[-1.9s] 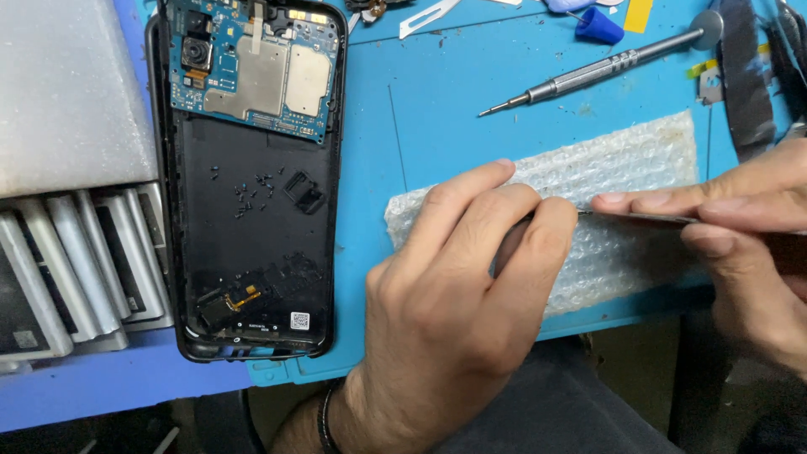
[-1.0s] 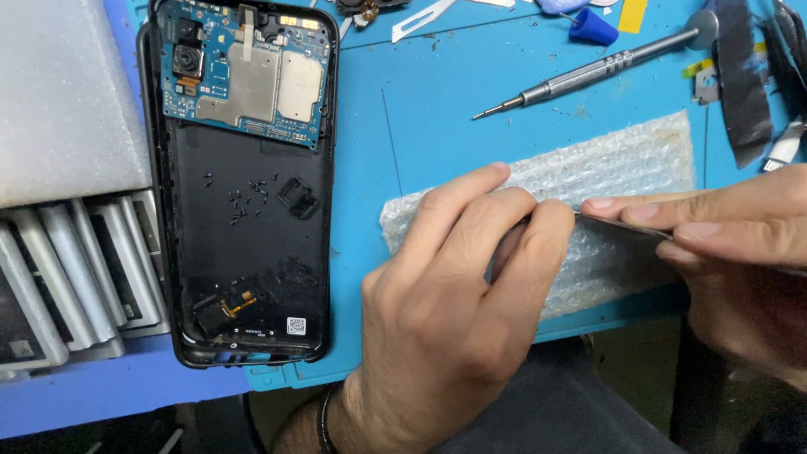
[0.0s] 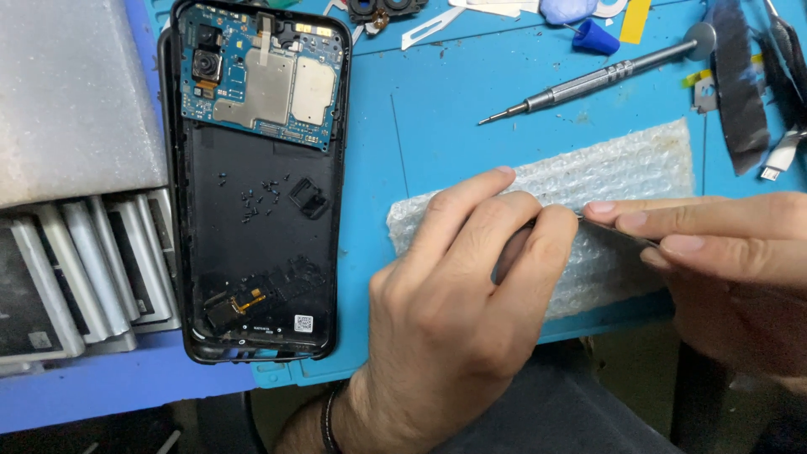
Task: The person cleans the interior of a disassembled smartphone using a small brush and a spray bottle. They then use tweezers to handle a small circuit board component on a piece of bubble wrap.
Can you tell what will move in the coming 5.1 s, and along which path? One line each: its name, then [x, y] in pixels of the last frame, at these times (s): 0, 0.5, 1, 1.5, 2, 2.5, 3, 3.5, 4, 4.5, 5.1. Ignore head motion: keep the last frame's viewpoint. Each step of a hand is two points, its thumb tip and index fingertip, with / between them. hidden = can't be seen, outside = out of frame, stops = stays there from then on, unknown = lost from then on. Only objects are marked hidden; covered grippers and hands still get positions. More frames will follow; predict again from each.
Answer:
left hand: [504, 209]/[554, 224] [514, 210]/[556, 225] [494, 207]/[542, 248] [510, 206]/[548, 239] [505, 204]/[547, 241] [512, 213]/[549, 243] [507, 211]/[548, 240] [515, 211]/[550, 232] [509, 205]/[537, 247] stops
right hand: [651, 244]/[633, 245] [657, 262]/[642, 228] [651, 231]/[636, 241] [653, 229]/[625, 239] [662, 252]/[646, 230] [668, 258]/[617, 228] [660, 286]/[684, 251] [665, 265]/[651, 249] [669, 258]/[665, 246] [675, 253]/[619, 223] [671, 254]/[628, 223]

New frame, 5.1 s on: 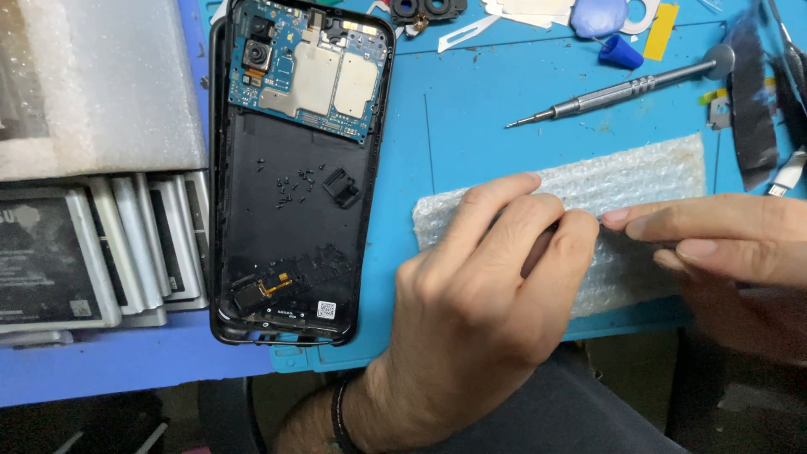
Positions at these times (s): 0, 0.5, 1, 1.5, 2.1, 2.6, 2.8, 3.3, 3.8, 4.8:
small blue circuit board: hidden hidden hidden hidden [643, 244] [662, 241] [659, 221] [643, 236] hidden hidden
metal scalpel: [662, 246] [658, 247] [676, 241] [701, 232] [755, 210] [794, 108] [777, 159] [767, 247] [662, 259] [661, 258]
left hand: [554, 205]/[566, 242] [553, 202]/[567, 244] [615, 253]/[611, 253] [626, 252]/[630, 241] [625, 258]/[615, 283] [620, 220]/[603, 265] [619, 223]/[604, 250] [594, 237]/[601, 252] [581, 234]/[630, 205] [611, 261]/[632, 242]
right hand: [682, 262]/[641, 231] [682, 260]/[630, 231] [671, 298]/[633, 255] [740, 229]/[740, 217] [765, 198]/[776, 174] outside/[787, 149] outside/[760, 202] [761, 237]/[701, 235] [698, 265]/[704, 264] [663, 286]/[677, 269]

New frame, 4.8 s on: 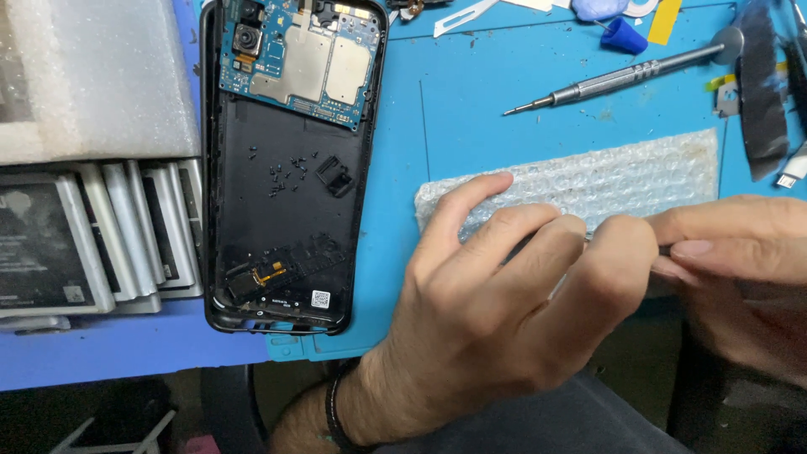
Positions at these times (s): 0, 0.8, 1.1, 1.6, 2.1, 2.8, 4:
metal scalpel: [663, 251] [653, 250] [658, 249] [655, 258] [649, 254] [661, 247] outside
left hand: [607, 252]/[630, 233] [588, 249]/[622, 234] [612, 254]/[620, 239] [599, 241]/[619, 214] [597, 243]/[621, 215] [577, 228]/[618, 202] [604, 233]/[627, 261]
right hand: [664, 280]/[679, 263] [661, 274]/[674, 247] [658, 262]/[677, 267] [672, 278]/[684, 260] [660, 267]/[670, 262] [702, 264]/[720, 242] [780, 222]/[793, 177]

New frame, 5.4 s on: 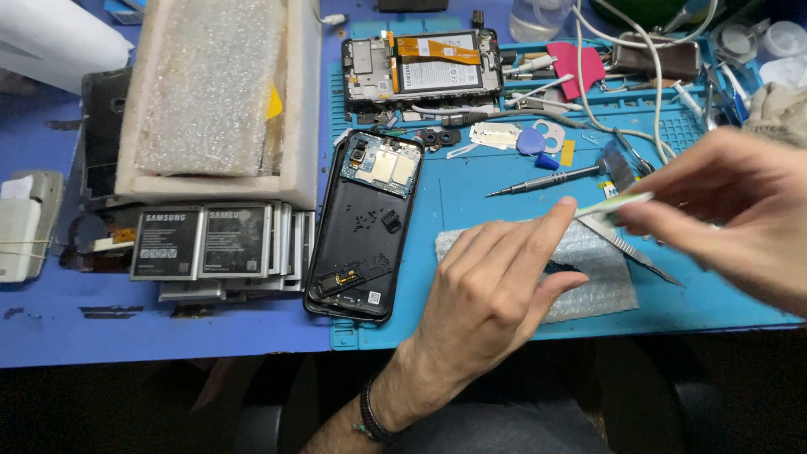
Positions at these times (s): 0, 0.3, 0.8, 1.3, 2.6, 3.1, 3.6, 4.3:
small blue circuit board: [561, 267] [561, 267] [561, 267] [561, 267] [561, 267] [561, 267] [562, 274] [552, 184]
green and white toothbrush: [614, 203] [549, 241] [561, 262] [575, 228] [562, 160] [568, 173] [678, 196] [607, 163]
clear spray bottle: [540, 18] [540, 18] [670, 104] outside hidden hidden hidden [531, 12]
left hand: [589, 273]/[569, 203] [538, 251]/[533, 242] [556, 260]/[538, 260] [548, 230]/[552, 264] [528, 174]/[544, 194] [554, 193]/[581, 180] [553, 286]/[544, 255] [548, 167]/[557, 159]
right hand: [622, 217]/[635, 193] [560, 240]/[571, 227] unknown

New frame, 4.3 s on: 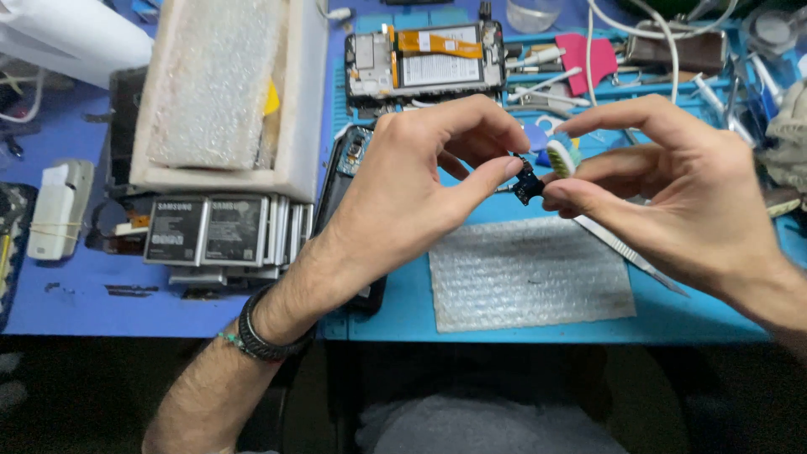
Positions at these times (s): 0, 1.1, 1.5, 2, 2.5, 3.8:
small blue circuit board: [526, 182] [494, 153] [492, 165] [497, 175] [491, 157] [493, 166]
green and white toothbrush: [561, 161] [548, 150] [526, 159] [538, 163] [556, 150] [538, 162]
left hand: [518, 164]/[525, 156] [490, 129]/[508, 119] [491, 134]/[513, 125] [497, 140]/[520, 136] [483, 123]/[507, 113] [486, 135]/[509, 123]
right hand: [557, 197]/[570, 130] [551, 168]/[537, 148] [534, 179]/[548, 153] [544, 174]/[552, 155] [559, 159]/[555, 140] [558, 160]/[551, 148]

